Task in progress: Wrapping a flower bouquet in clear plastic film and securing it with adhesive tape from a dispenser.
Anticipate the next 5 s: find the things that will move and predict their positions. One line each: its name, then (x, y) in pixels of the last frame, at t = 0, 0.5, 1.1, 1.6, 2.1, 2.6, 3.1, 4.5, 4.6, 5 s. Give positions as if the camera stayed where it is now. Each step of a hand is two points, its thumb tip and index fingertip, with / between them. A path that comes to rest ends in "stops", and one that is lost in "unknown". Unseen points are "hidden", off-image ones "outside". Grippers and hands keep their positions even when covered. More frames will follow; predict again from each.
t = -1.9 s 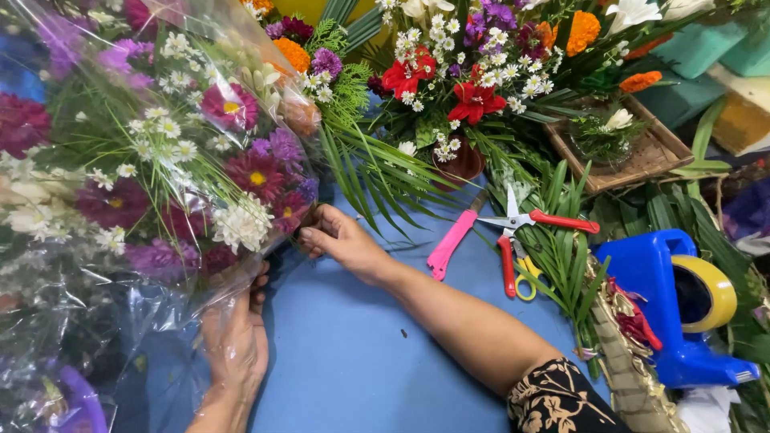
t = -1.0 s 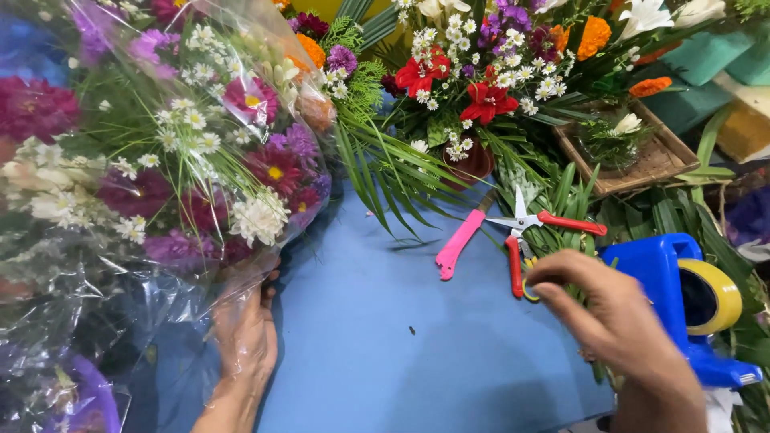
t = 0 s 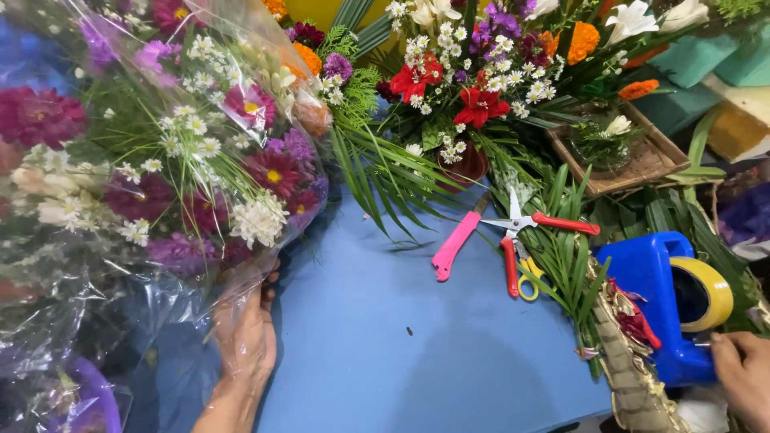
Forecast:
right hand: (715, 334)/(712, 342) (719, 327)/(723, 331) (737, 349)/(721, 355) (729, 363)/(722, 371) (732, 364)/(728, 366) (731, 372)/(744, 360) (735, 375)/(732, 368) (730, 383)/(736, 364) stops

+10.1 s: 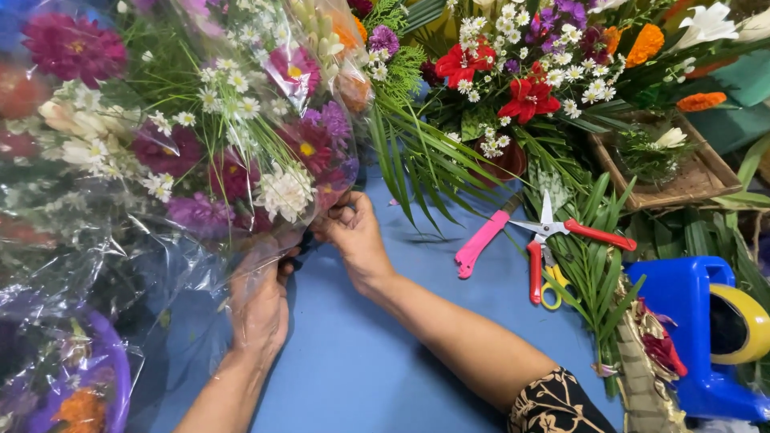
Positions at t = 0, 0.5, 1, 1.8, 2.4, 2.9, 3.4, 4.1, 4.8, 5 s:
right hand: (314, 217)/(336, 201) (315, 218)/(326, 200) (322, 214)/(323, 203) (333, 232)/(327, 229) (361, 228)/(357, 214) (550, 299)/(536, 290) (754, 354)/(738, 357) (743, 333)/(759, 322) (732, 329)/(758, 306) (724, 343)/(766, 314)

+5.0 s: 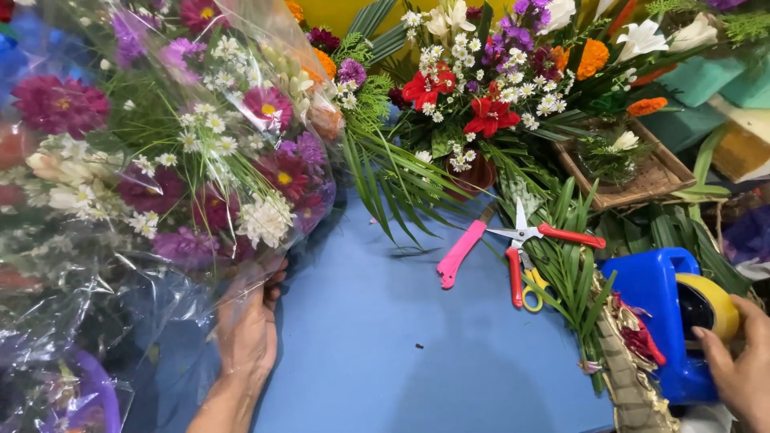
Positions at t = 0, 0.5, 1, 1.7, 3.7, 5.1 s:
right hand: (700, 330)/(734, 298) (691, 318)/(736, 281) (714, 358)/(716, 365) (706, 341)/(738, 338) (745, 347)/(749, 314) (692, 349)/(703, 359)

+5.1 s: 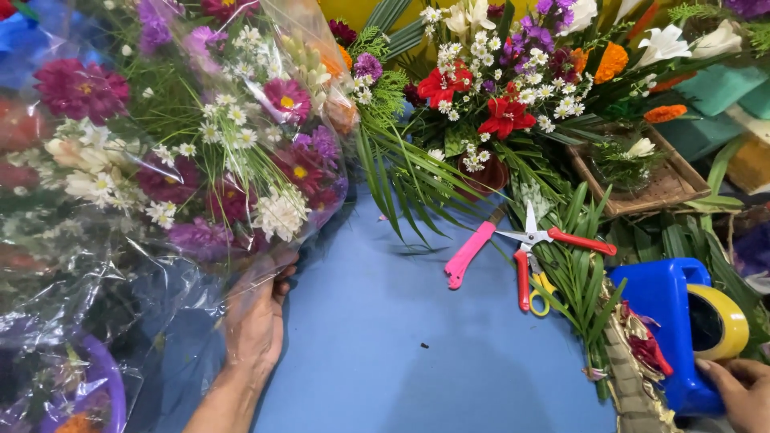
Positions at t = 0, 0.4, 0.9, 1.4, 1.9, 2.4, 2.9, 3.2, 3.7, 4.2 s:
flower bouquet in clear plastic film: (191, 147) (193, 146) (192, 145) (192, 145) (193, 146) (193, 145) (195, 148) (202, 153) (227, 162) (217, 163)
left hand: (276, 264)/(281, 254) (277, 263)/(283, 253) (277, 263)/(281, 251) (274, 262)/(281, 252) (279, 261)/(283, 252) (277, 260)/(282, 251) (276, 261)/(283, 254) (283, 268)/(290, 259) (295, 277)/(310, 270) (307, 279)/(333, 277)
right hand: (697, 358)/(708, 369) (700, 363)/(721, 363) (714, 362)/(734, 358) (721, 348)/(742, 327) (709, 371)/(712, 379) (721, 367)/(708, 371) (709, 368)/(708, 370) (703, 365)/(706, 367) (704, 367)/(720, 365) (683, 344)/(710, 351)

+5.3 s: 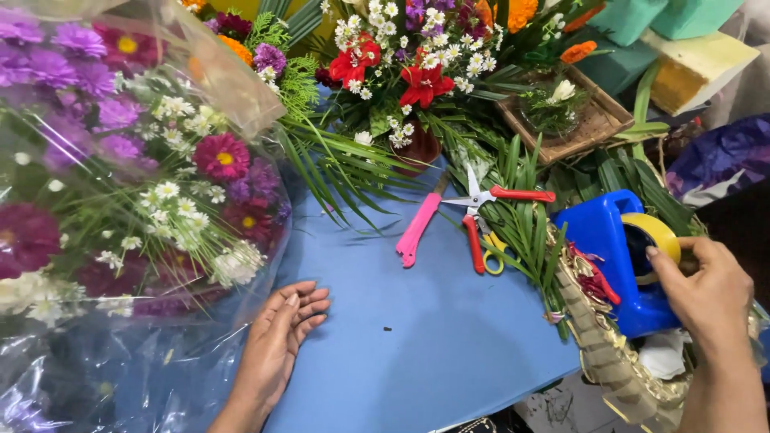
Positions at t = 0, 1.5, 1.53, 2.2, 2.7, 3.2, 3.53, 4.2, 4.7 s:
yellow tape roll: (650, 248) (653, 241) (652, 241) (652, 235) (696, 229) (386, 259) (349, 260) (337, 254) (338, 251)
pink-handled knife: (421, 223) (421, 223) (421, 223) (421, 223) (421, 223) (421, 223) (421, 223) (436, 209) (442, 221)
left hand: (295, 296)/(314, 286) (333, 261)/(347, 254) (333, 261)/(347, 254) (339, 267)/(353, 258) (340, 266)/(354, 259) (353, 278)/(353, 243) (330, 262)/(333, 240) stops
right hand: (654, 254)/(673, 250) (642, 232)/(674, 241) (641, 233)/(673, 240) (641, 223)/(669, 228) (707, 231)/(702, 243) (388, 246)/(395, 239) (401, 224)/(376, 227) (435, 240)/(435, 233) (386, 266)/(384, 237)

